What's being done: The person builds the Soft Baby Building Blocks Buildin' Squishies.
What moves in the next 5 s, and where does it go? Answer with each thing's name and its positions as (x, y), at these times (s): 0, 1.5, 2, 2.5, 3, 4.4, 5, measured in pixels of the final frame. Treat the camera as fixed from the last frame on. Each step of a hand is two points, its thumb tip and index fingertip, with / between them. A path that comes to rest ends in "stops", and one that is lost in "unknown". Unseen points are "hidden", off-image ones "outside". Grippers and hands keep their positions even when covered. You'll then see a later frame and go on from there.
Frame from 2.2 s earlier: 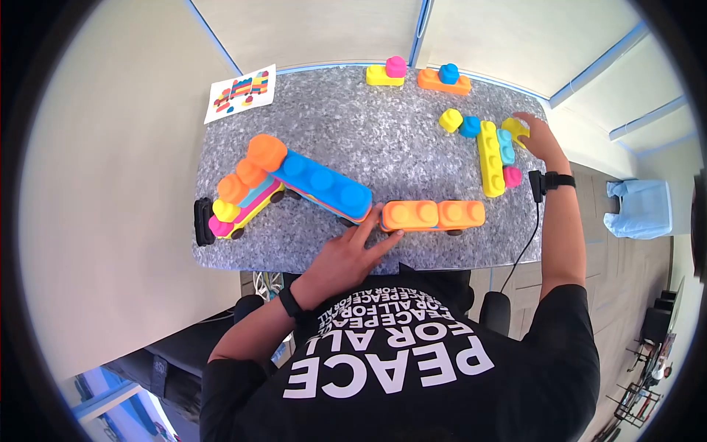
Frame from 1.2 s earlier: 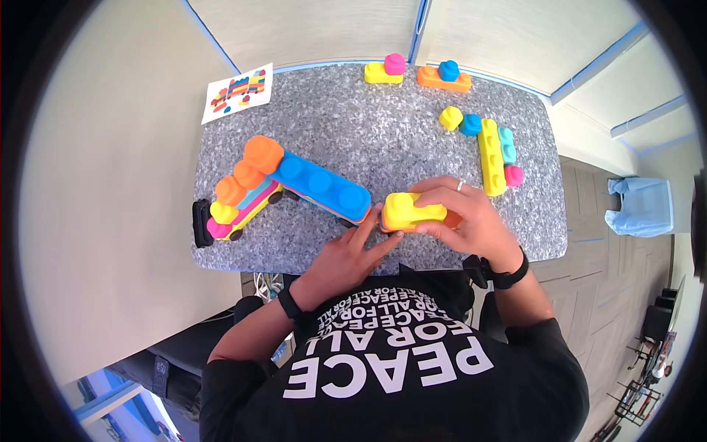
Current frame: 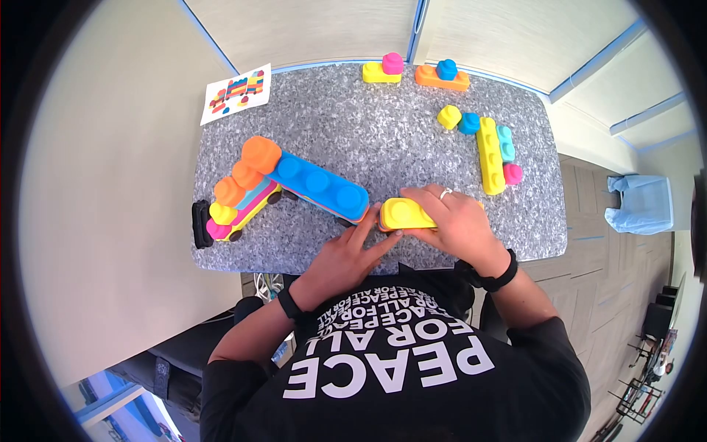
yellow one-stud block: (449, 116) (461, 205) (452, 214) (458, 213) stops
blue one-stud block: (468, 123) (468, 123) (468, 123) (468, 123) (467, 125) (473, 220) (477, 217)
right hand: (407, 235)/(405, 191) (469, 224)/(460, 188) (438, 232)/(444, 193) (459, 217)/(471, 168) (469, 137)/(461, 108) (458, 233)/(461, 195) (454, 236)/(460, 198)

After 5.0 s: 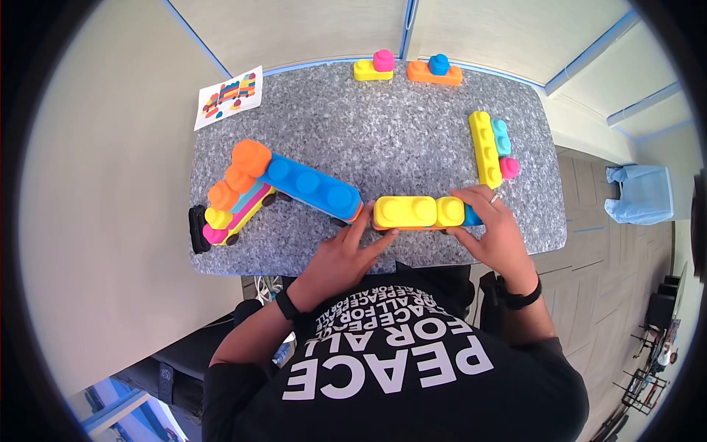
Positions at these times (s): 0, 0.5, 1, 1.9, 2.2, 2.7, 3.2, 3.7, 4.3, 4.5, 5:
blue one-stud block: (473, 213) (477, 193) (477, 206) (482, 214) (482, 214) (482, 214) hidden hidden hidden hidden hidden
long yellow four-stud block: (485, 149) (485, 149) (485, 149) (508, 137) (471, 199) (460, 202) (457, 206) (461, 212) (465, 204) (462, 208) (451, 212)
orange block wagon with wheels: (426, 228) (431, 219) (430, 225) (452, 230) stops
left hand: (370, 256)/(395, 231) (369, 257)/(394, 231) (370, 263)/(387, 230) (359, 249)/(363, 209) (402, 235)/(423, 168) (401, 225)/(416, 177) (401, 226)/(416, 195) (438, 230)/(432, 190) (445, 226)/(431, 198) (443, 231)/(433, 195) (412, 227)/(410, 194)
right hand: (450, 233)/(454, 194) (494, 171)/(487, 165) (467, 227)/(472, 191) (519, 161)/(527, 142) (496, 200)/(485, 170) (463, 234)/(470, 171) (461, 225)/(468, 184) (454, 214)/(462, 185) (474, 188)/(464, 185) (496, 149)/(496, 144) (499, 143)/(507, 128)

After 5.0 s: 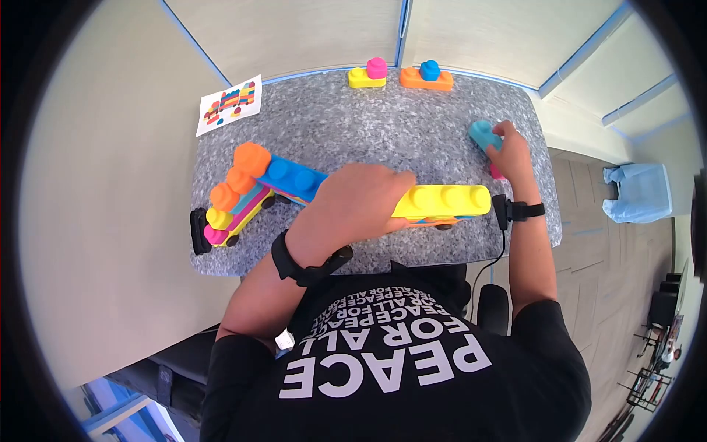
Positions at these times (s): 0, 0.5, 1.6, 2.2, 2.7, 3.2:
long yellow four-stud block: (435, 201) (432, 214) (479, 200) (479, 200) (400, 204) (399, 205)
light blue two-stud block: (485, 137) (439, 187) (440, 196) stops
pink one-stud block: (496, 171) (496, 171) (496, 171) (499, 163) (488, 191) (486, 197)
left hand: (404, 223)/(401, 192) (402, 234)/(397, 190) (418, 221)/(411, 184) (417, 223)/(412, 185) (415, 222)/(412, 183) (423, 224)/(426, 175)
right hand: (490, 144)/(497, 129) (470, 207)/(453, 183) (498, 168)/(507, 143) (492, 175)/(497, 152) (471, 224)/(479, 177) (456, 224)/(470, 173)

